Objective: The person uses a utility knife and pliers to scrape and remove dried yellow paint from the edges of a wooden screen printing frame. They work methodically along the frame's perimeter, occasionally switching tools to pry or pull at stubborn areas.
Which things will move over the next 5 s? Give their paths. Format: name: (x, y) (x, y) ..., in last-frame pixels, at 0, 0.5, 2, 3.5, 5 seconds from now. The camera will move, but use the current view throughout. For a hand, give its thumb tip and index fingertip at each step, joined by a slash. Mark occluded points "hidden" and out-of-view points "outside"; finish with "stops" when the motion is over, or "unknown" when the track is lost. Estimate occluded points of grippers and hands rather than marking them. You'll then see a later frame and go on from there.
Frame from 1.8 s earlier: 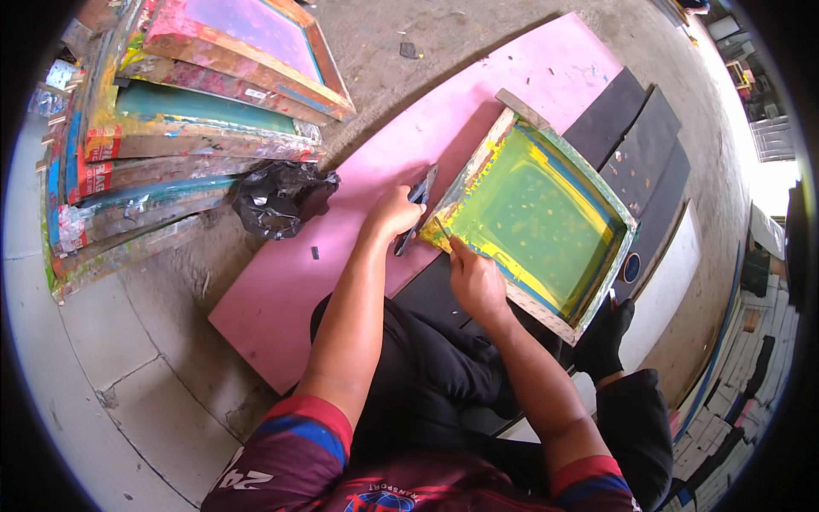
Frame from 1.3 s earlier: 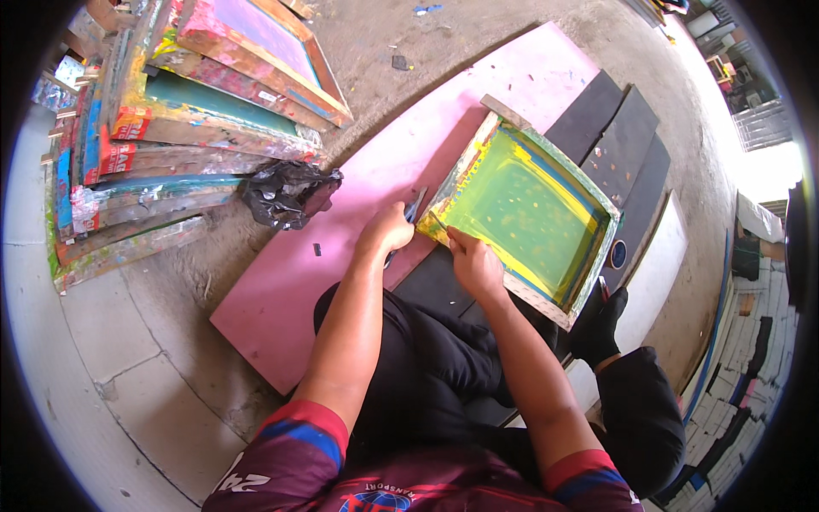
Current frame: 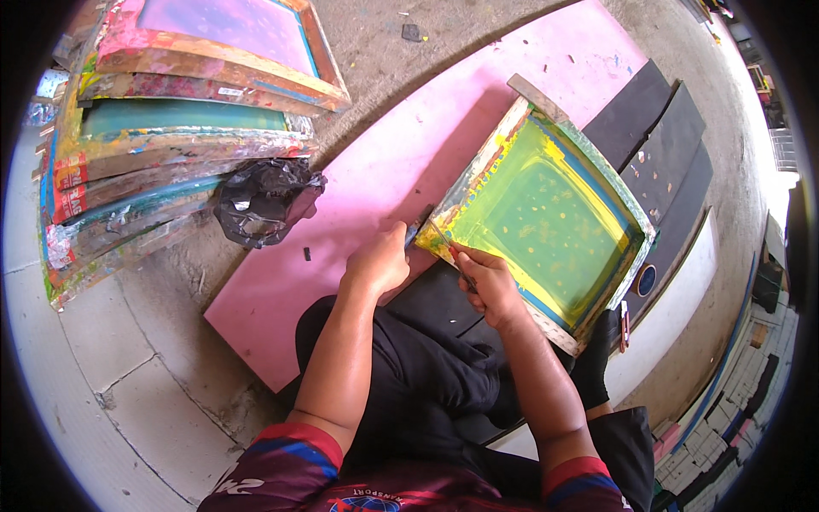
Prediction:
thin red-handled scraping tool: (449, 246) (459, 244) (456, 244) (464, 230) (471, 232)
right hand: (461, 255)/(451, 255) (475, 271)/(471, 250) (469, 273)/(470, 256) (473, 265)/(474, 242) (480, 244)/(473, 234)

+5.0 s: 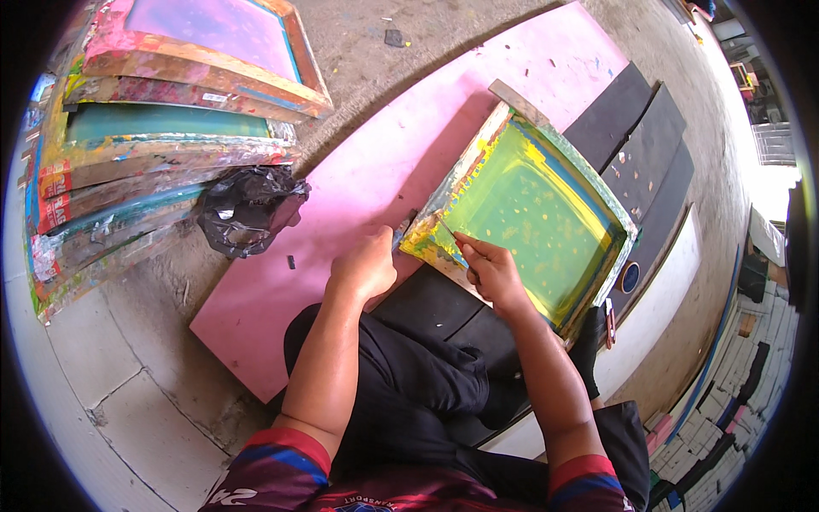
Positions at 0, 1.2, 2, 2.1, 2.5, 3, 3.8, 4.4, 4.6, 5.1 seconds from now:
thin red-handled scraping tool: (454, 236) (443, 229) (443, 228) (448, 233) (445, 231) (453, 225) (452, 228) (463, 225) (461, 214) (459, 219)
right hand: (464, 248)/(456, 237) (452, 253)/(453, 235) (453, 248)/(452, 227) (456, 242)/(451, 224) (459, 239)/(444, 233) (462, 247)/(459, 229) (461, 240)/(459, 232) (467, 230)/(465, 214) (468, 231)/(468, 216) (469, 240)/(468, 223)

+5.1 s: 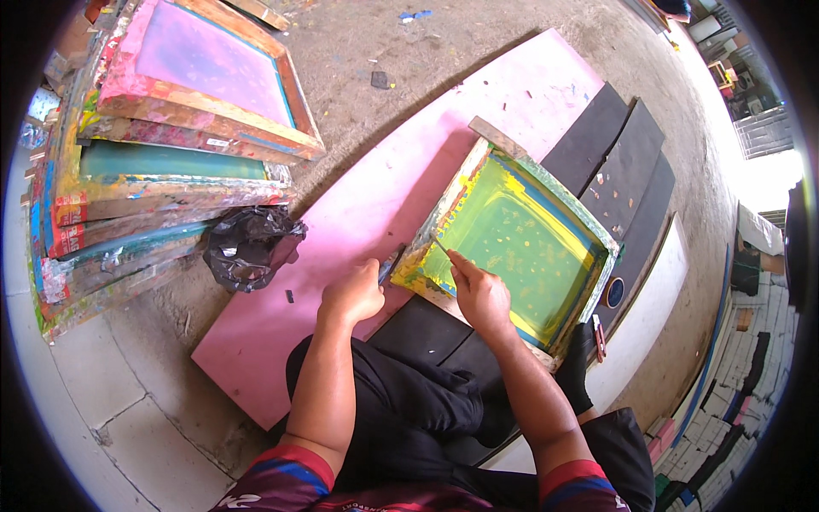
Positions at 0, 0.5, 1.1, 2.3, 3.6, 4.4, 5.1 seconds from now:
blue-handled pliers: (388, 266) (388, 241) (389, 235) (394, 232) (402, 203) (402, 203) (391, 203)
thin red-handled scraping tool: (445, 251) (467, 225) (468, 226) (437, 224) (437, 262) (406, 253) (430, 328)
left hand: (380, 289)/(369, 279) (387, 261)/(373, 253) (401, 250)/(383, 248) (408, 248)/(392, 249) (420, 223)/(392, 196) (420, 221)/(400, 204) (406, 215)/(385, 201)
right hand: (455, 270)/(454, 255) (476, 241)/(474, 226) (461, 234)/(469, 215) (438, 236)/(449, 236) (424, 266)/(430, 269) (409, 255)/(413, 252) (410, 324)/(420, 325)

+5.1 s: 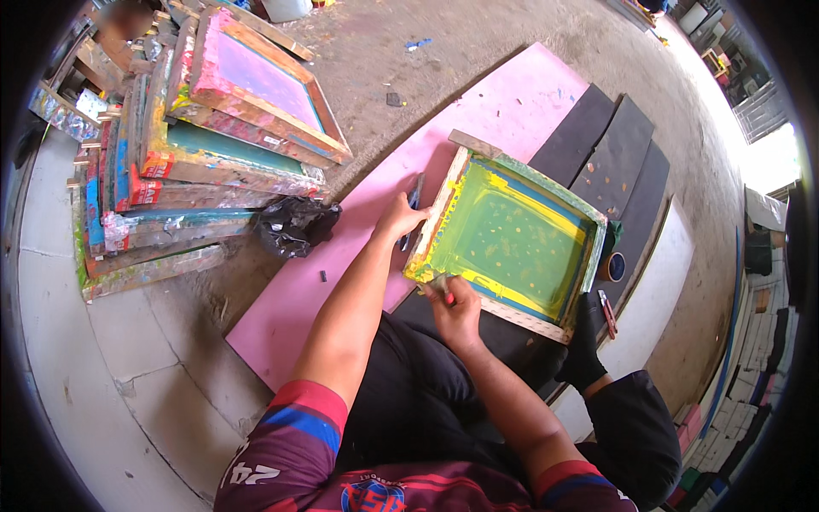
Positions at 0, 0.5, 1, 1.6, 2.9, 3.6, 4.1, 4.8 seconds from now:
blue-handled pliers: (413, 201) (323, 249) (286, 260) (366, 236) (416, 197) (412, 197) (422, 207) (421, 208)
thin red-handled scraping tool: (448, 294) (422, 223) (319, 232) (420, 230) (448, 257) stops
scrap of paint-covered mesh: (429, 288) (374, 223) hidden hidden (304, 227) stops
left hand: (427, 211)/(408, 201) (345, 248)/(334, 254) (307, 250)/(295, 261) (372, 244)/(374, 253) (417, 199)/(412, 214) (414, 197)/(413, 215) (424, 205)/(423, 222) (420, 203)/(422, 220)
right hand: (430, 291)/(440, 291) (393, 225)/(398, 223) (321, 246)/(321, 220) (420, 245)/(424, 231) (460, 280)/(456, 260) (463, 274)/(457, 255) stops

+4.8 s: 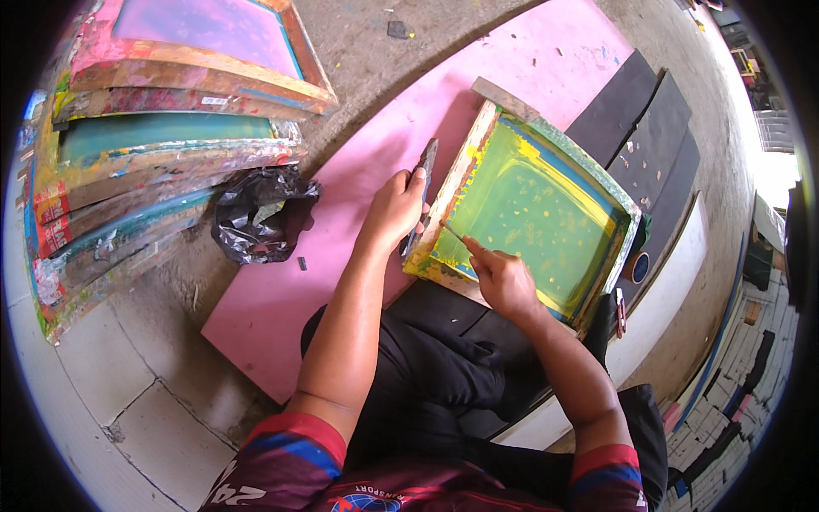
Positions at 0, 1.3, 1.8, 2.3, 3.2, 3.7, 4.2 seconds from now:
right hand: (477, 264)/(468, 238) (477, 253)/(469, 238) (477, 252)/(469, 240) (476, 249)/(469, 234) (472, 249)/(464, 225) (471, 241)/(464, 222) (470, 242)/(467, 224)

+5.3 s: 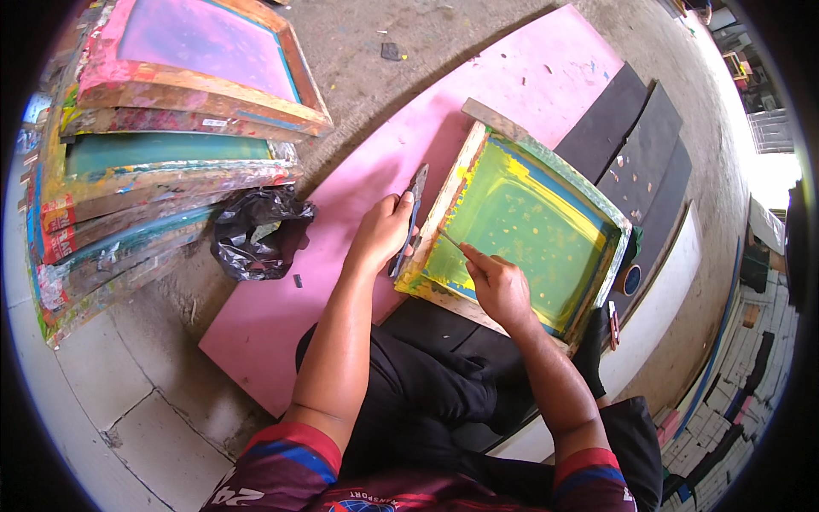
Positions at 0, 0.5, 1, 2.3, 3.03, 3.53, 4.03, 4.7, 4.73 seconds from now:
thin red-handled scraping tool: (457, 244) (453, 241) (453, 240) (453, 230) (450, 228) (450, 229) (473, 244) (456, 223) (456, 222)
right hand: (470, 266)/(467, 246) (463, 260)/(459, 243) (469, 266)/(465, 248) (467, 250)/(461, 233) (464, 252)/(460, 232) (463, 242)/(453, 229) (468, 260)/(473, 251) (468, 247)/(464, 226) (468, 248)/(464, 225)

